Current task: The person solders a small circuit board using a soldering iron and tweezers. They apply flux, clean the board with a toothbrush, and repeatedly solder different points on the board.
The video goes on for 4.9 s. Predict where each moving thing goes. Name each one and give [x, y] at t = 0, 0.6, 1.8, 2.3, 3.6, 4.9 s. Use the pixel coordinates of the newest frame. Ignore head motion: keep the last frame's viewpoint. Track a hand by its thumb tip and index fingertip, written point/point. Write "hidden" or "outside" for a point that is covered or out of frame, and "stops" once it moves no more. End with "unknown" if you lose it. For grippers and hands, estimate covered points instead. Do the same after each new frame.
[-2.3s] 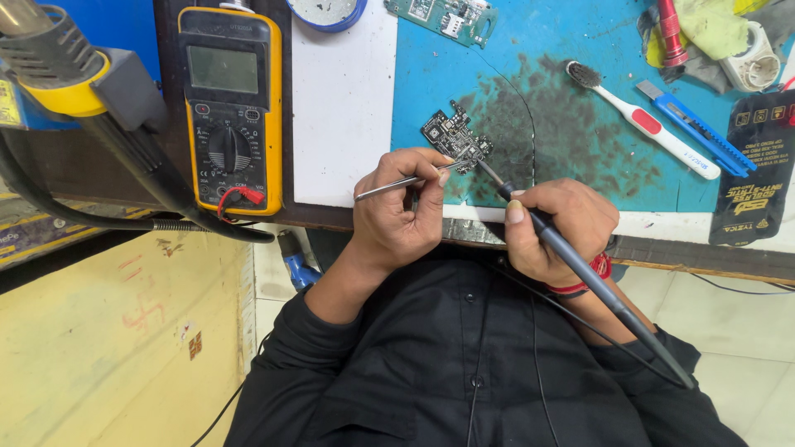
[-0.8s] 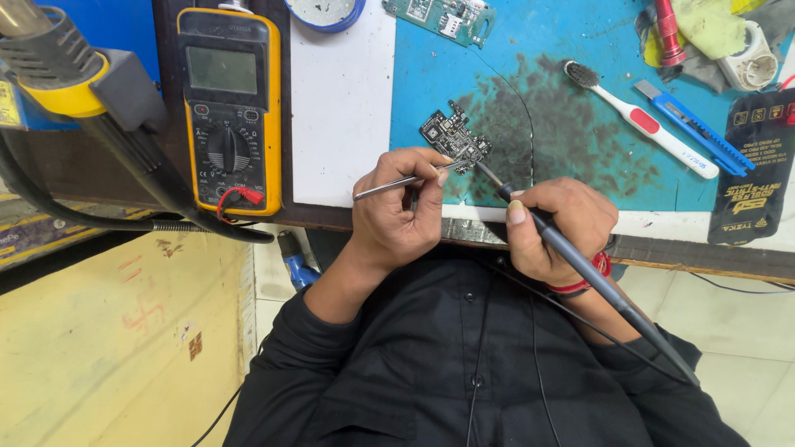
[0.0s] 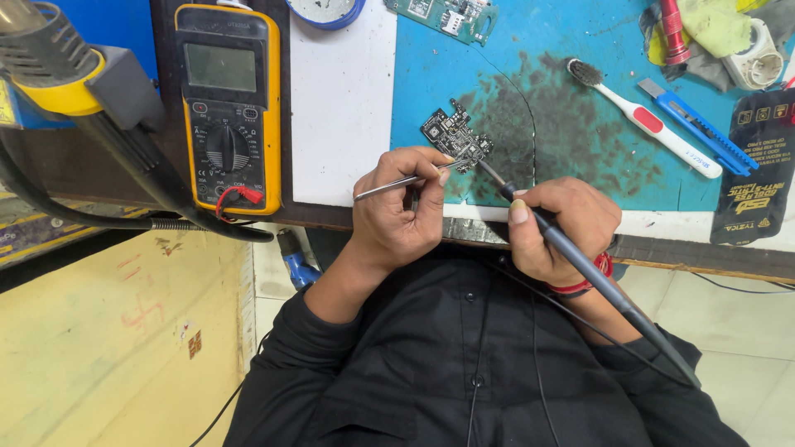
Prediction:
dark grey soldering iron: [568, 248] [565, 232] [575, 246] stops

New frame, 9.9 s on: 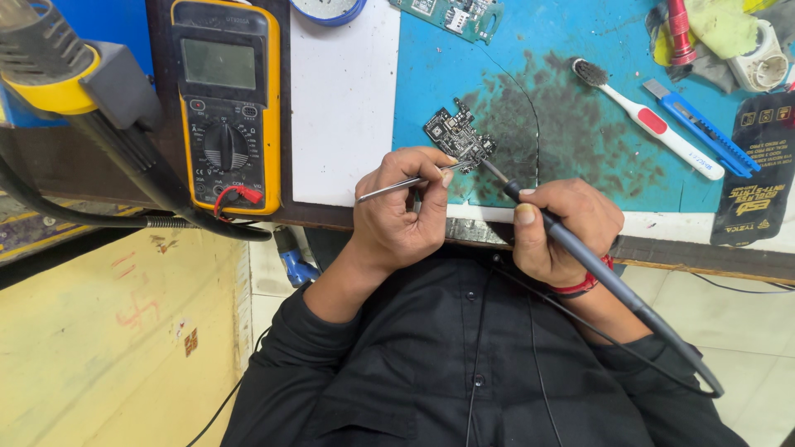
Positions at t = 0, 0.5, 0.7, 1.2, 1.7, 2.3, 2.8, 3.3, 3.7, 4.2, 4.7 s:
dark grey soldering iron: [576, 247] [572, 248] [573, 248] [576, 247] [617, 220] [488, 150] hidden hidden hidden hidden hidden
metal tweezers: [410, 183] [410, 183] [410, 184] [411, 180] [415, 167] [340, 209] [342, 272] [360, 267] [494, 100] [555, 23] [555, 23]
white and red toothbrush: [647, 118] [647, 118] [647, 118] [647, 118] [647, 118] [647, 118] [647, 118] [647, 118] [640, 115] [644, 115] [630, 134]
left hand: [448, 172]/[429, 171] [447, 173]/[430, 172] [448, 172]/[429, 171] [447, 171]/[430, 171] [452, 160]/[437, 158] [376, 192]/[353, 187] [374, 262]/[346, 258] [387, 257]/[372, 251] [485, 127]/[465, 126] outside outside
right hand: [521, 198]/[533, 194] [520, 201]/[532, 197] [520, 202]/[532, 198] [522, 202]/[533, 199] [567, 170]/[571, 159] [403, 66]/[415, 29] unknown

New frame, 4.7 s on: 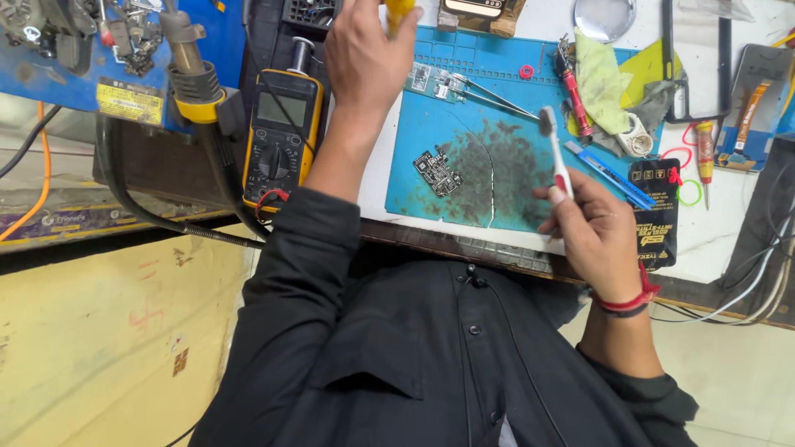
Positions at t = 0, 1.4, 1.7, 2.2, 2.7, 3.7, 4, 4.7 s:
white and red toothbrush: [560, 178] [497, 211] [499, 213] [501, 207] [492, 218] [500, 232] [502, 232] [486, 214]
yellow squeeze bottle: [399, 12] [407, 141] [402, 148] [350, 129] stops
left hand: [422, 10]/outside [387, 138]/[399, 122] [391, 150]/[396, 124] [376, 144]/[335, 101] [436, 194]/[437, 157] [437, 191]/[444, 161] stops
right hand: [556, 193]/[550, 170] [497, 224]/[485, 198] [501, 223]/[483, 207] [506, 219]/[501, 185] [489, 239]/[481, 210] [493, 244]/[479, 213] [497, 246]/[484, 212] [494, 240]/[480, 204]

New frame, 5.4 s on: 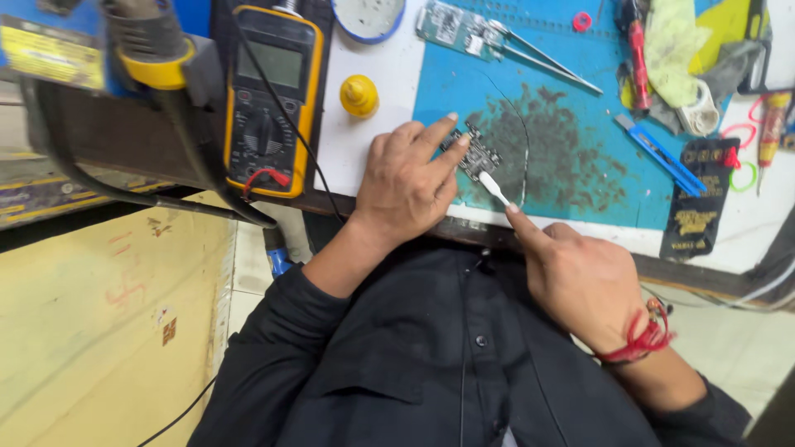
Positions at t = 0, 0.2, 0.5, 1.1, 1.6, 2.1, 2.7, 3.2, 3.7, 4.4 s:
small black circuit board: [471, 149] [469, 149] [470, 147] [471, 152] [473, 153] [475, 152] [475, 153] [473, 155] [460, 164] [461, 162]
white and red toothbrush: [527, 225] [508, 211] [507, 213] [570, 217] [540, 209] [546, 196] [530, 223] [562, 198] [554, 179] [567, 131]
left hand: [452, 171]/[464, 137] [452, 172]/[465, 137] [451, 169]/[463, 136] [456, 176]/[472, 129] [462, 179]/[472, 147] [463, 180]/[475, 148] [459, 180]/[473, 147] [467, 180]/[478, 127] [467, 186]/[470, 150] [467, 181]/[458, 147]
right hand: [521, 238]/[499, 199] [519, 238]/[497, 200] [516, 239]/[496, 198] [567, 209]/[580, 197] [513, 192]/[499, 171] [508, 188]/[494, 171] [503, 201]/[493, 190] [519, 180]/[517, 168] [504, 180]/[488, 169] [499, 167]/[485, 161]

